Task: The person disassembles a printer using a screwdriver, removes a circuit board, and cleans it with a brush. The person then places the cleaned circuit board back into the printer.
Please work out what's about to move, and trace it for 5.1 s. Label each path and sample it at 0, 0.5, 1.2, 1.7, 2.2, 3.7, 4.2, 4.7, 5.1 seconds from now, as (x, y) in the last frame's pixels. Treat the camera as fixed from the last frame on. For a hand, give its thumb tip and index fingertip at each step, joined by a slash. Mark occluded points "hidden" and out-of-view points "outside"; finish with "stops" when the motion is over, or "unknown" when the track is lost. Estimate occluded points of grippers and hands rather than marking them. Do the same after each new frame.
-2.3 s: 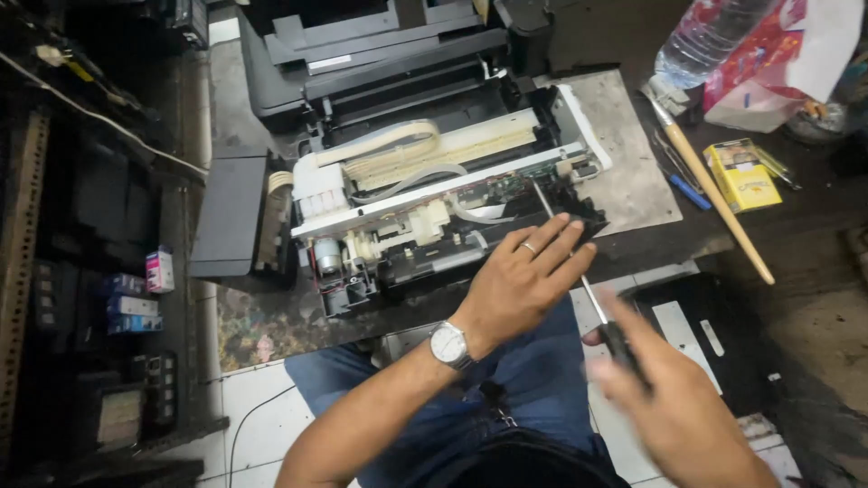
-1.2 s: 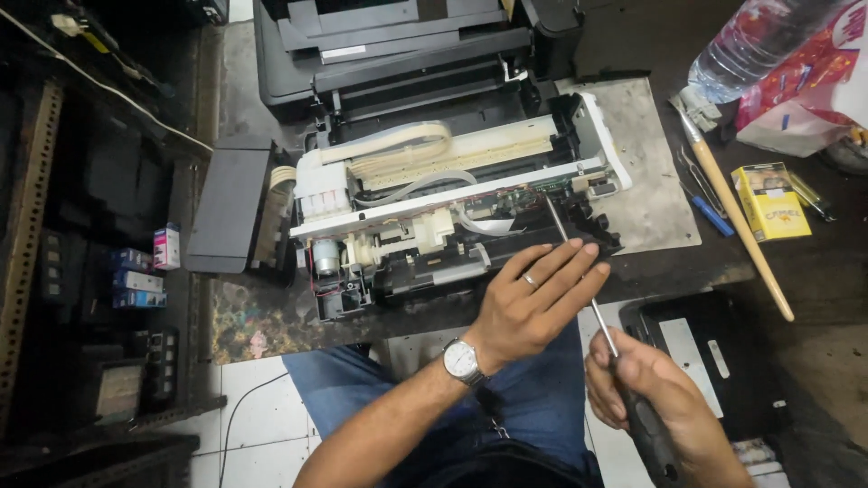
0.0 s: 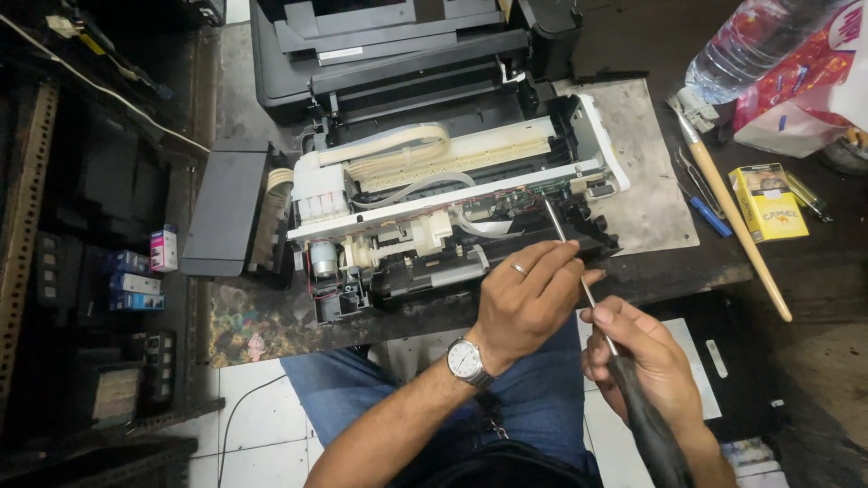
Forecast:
long screwdriver with black handle: (606, 335) (615, 336) (704, 324) (718, 302) (695, 308) (699, 216) stops
left hand: (603, 271)/(579, 271) (594, 275)/(598, 266) (618, 147)/(663, 146) (638, 104)/(638, 120) (655, 135)/(657, 138) unknown
right hand: (598, 311)/(590, 317) (615, 332)/(603, 337) (699, 312)/(680, 314) (716, 296)/(707, 298) (693, 300)/(681, 304) (624, 199)/(630, 190) (634, 202)/(633, 198) (593, 212)/(591, 204) (585, 209)/(593, 212)

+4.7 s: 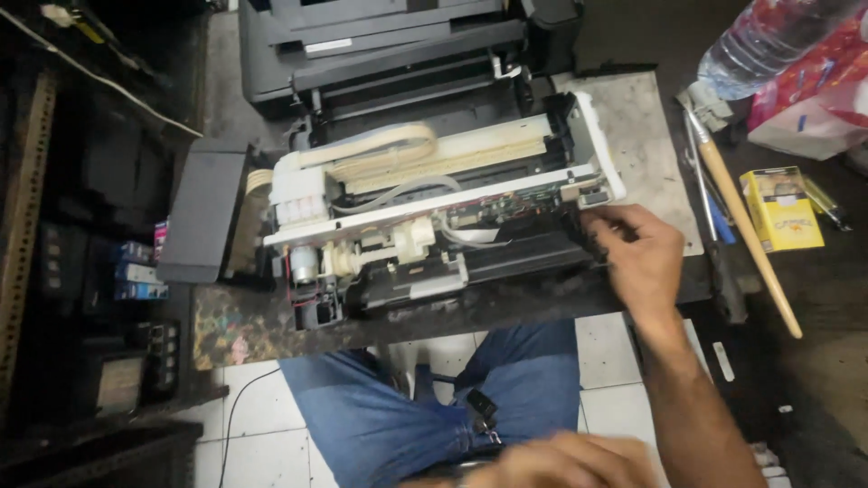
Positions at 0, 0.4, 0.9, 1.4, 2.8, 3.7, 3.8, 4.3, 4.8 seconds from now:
left hand: outside (435, 408)/(471, 410) (445, 411)/(472, 409) (437, 414)/(460, 410) (397, 414)/(418, 415) (383, 415)/(401, 417) (379, 414)/(398, 414) (366, 407)/(384, 410) (358, 404)/(364, 382)
right hand: (590, 219)/(589, 210) (582, 215)/(591, 219) (578, 218)/(586, 216) (585, 221)/(583, 214) (530, 237)/(533, 206) (520, 226)/(533, 232) (518, 228)/(531, 231) (519, 243)/(528, 233) (694, 186)/(695, 232)

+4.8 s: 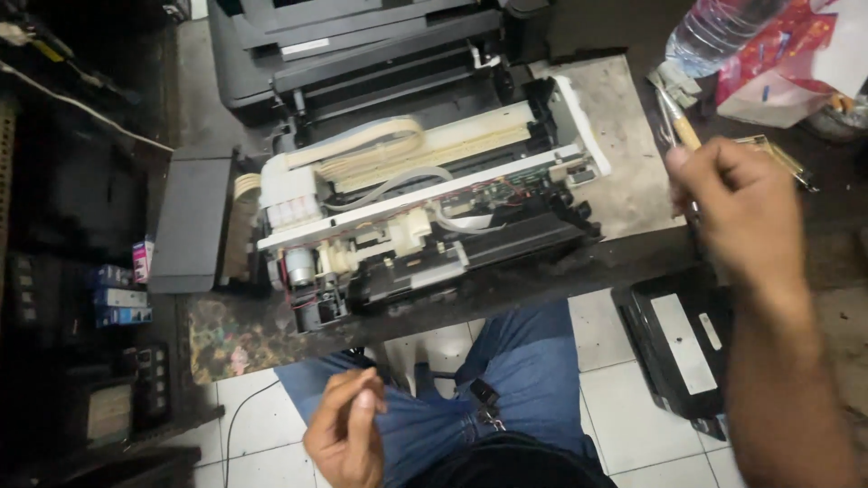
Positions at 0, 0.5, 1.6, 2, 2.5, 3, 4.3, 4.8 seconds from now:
long screwdriver with black handle: (673, 142) (673, 142) (700, 202) (724, 222) (625, 313) (631, 306) (647, 301) (651, 307)
left hand: (368, 395)/(371, 373) (415, 368)/(420, 353) (508, 389)/(524, 379) (518, 344)/(548, 325) (565, 192)/(590, 141) (573, 186)/(596, 141) (570, 181)/(603, 144) (581, 180)/(603, 144)
right hand: (675, 152)/(679, 195) (593, 190)/(608, 172) (701, 241)/(721, 230) (732, 291)/(747, 252) (651, 380)/(640, 334) (655, 371)/(644, 324) (658, 356)/(664, 323) (680, 352)/(650, 320)

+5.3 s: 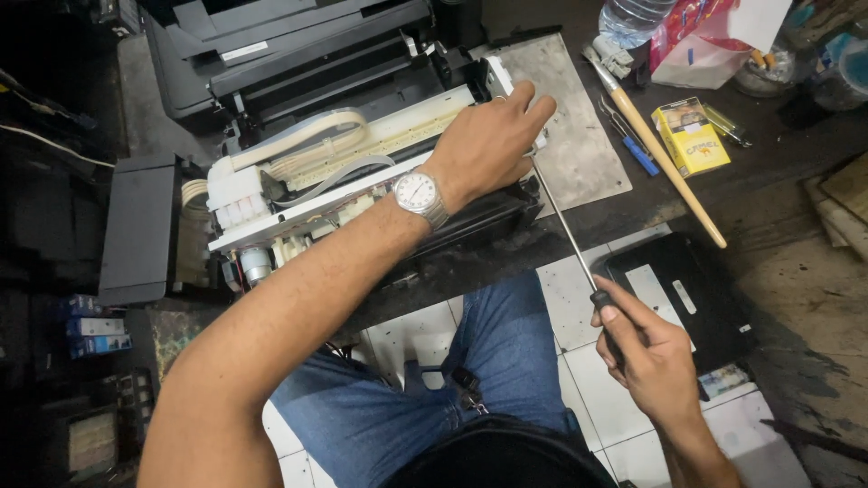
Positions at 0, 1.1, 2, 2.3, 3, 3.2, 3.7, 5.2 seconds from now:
long screwdriver with black handle: (583, 264) (595, 263) (599, 264) (598, 265) (594, 262) (593, 261) (589, 262) (599, 257)
right hand: (606, 311)/(595, 277) (625, 308)/(603, 274) (626, 308)/(605, 271) (624, 304)/(603, 270) (622, 301)/(597, 273) (621, 299)/(593, 274) (599, 306)/(599, 270) (621, 296)/(609, 263)

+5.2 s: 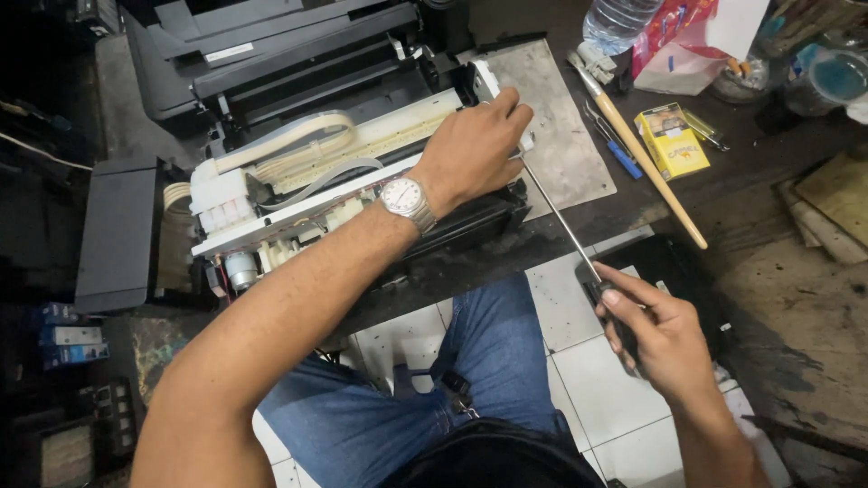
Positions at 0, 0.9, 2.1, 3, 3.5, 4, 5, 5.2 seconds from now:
long screwdriver with black handle: (586, 260) (585, 257) (586, 269) (705, 287) (702, 242) (695, 200) (676, 201) (671, 200)
printer mechanism chassis with circuit board: (359, 191) (359, 191) (359, 191) (356, 181) (349, 167) (346, 153) stops
left hand: (516, 157)/(513, 131) (516, 157)/(511, 131) (504, 241)/(486, 188) (440, 235)/(416, 232) (432, 221)/(390, 206) (432, 204)/(403, 164) (429, 191)/(372, 176) (429, 192)/(376, 173)
right hand: (607, 298)/(596, 266) (600, 303)/(600, 266) (609, 317)/(601, 278) (772, 357)/(843, 361) (776, 315)/(849, 323) (748, 274)/(824, 276) (729, 262)/(800, 272) (728, 264)/(792, 266)

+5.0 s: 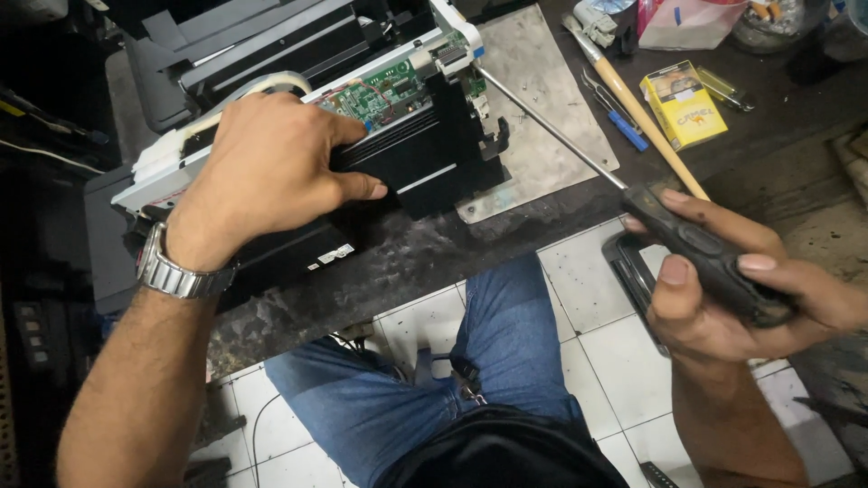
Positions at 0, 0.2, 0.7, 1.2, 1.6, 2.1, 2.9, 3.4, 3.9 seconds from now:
long screwdriver with black handle: (624, 187) (621, 185) (625, 182) (612, 181) (600, 218) (587, 248) (593, 236) (557, 234) (545, 261)
printer mechanism chassis with circuit board: (315, 149) (313, 147) (314, 145) (315, 142) (320, 166) (333, 187) stops
left hand: (384, 188)/(321, 177) (385, 189)/(327, 174) (384, 189)/(357, 149) (388, 185)/(336, 168) (402, 218)/(378, 199) (427, 226)/(418, 250) (507, 206)/(407, 115) (506, 205)/(420, 109) (506, 201)/(424, 112)
right hand: (681, 254)/(764, 263) (683, 256)/(756, 256) (684, 259)/(761, 253) (652, 261)/(729, 272) (620, 274)/(631, 277) (621, 328)/(618, 261) (621, 282)/(597, 251) (579, 278)/(566, 252) (580, 299)/(540, 289)

